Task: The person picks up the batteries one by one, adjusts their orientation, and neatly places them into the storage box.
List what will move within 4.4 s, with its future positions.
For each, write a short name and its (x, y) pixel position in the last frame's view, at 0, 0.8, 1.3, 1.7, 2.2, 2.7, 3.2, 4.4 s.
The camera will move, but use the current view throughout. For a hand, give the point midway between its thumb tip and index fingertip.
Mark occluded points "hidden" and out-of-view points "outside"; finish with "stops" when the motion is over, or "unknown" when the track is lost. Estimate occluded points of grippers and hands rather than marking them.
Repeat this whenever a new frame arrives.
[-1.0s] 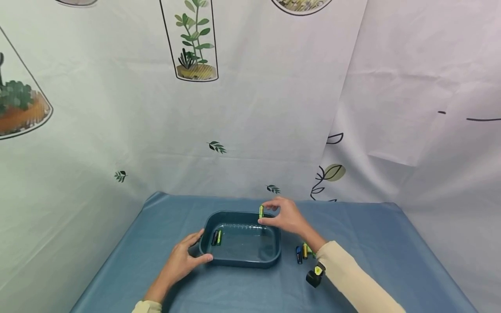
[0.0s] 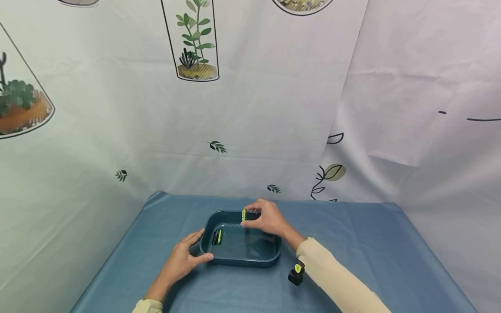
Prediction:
green and yellow battery: (243, 216) (235, 217) (230, 219) (227, 222) (226, 226) (224, 231) (224, 234) (224, 236)
right hand: (238, 219) (229, 222) (224, 224) (221, 226) (219, 231) (218, 235) (217, 238) (218, 241)

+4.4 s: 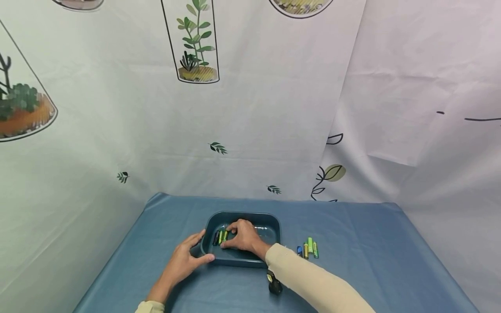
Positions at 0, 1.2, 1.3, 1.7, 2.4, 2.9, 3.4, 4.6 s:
right hand: (219, 241) (245, 225) (253, 225) (286, 225) (311, 242) (315, 250) (313, 252) (313, 254)

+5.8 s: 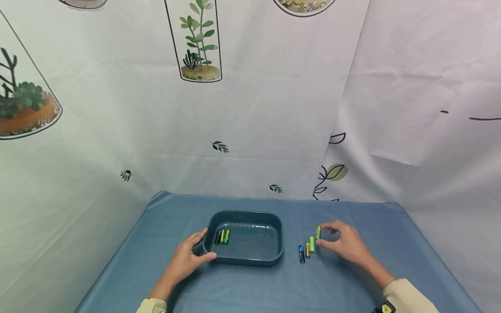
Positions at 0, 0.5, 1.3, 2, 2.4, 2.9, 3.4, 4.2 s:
green and yellow battery: (319, 233) (310, 224) (283, 212) (265, 210) (256, 211) (251, 210) (243, 216) (234, 226)
right hand: (316, 238) (308, 229) (281, 216) (261, 214) (252, 215) (246, 214) (238, 220) (229, 230)

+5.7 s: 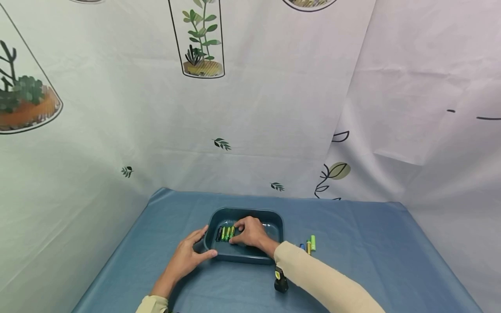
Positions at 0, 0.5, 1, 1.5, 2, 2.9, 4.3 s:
right hand: (226, 236) (226, 237) (229, 231) (248, 222) (288, 227) (311, 243) (311, 246)

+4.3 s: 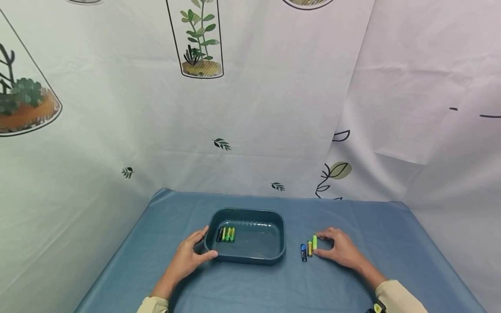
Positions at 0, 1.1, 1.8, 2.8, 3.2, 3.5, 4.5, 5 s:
lime green battery: (315, 243) (316, 230) (308, 220) (279, 209) (267, 209) (260, 209) (248, 216) (244, 219)
right hand: (312, 247) (314, 235) (304, 225) (275, 213) (263, 213) (256, 213) (244, 220) (239, 223)

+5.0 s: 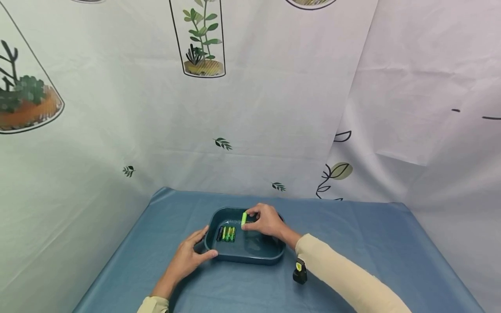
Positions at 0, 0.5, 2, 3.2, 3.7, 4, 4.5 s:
lime green battery: (244, 219) (241, 223) (237, 233) stops
right hand: (240, 223) (236, 227) (232, 236) (236, 231) (260, 222) (279, 222) (303, 233)

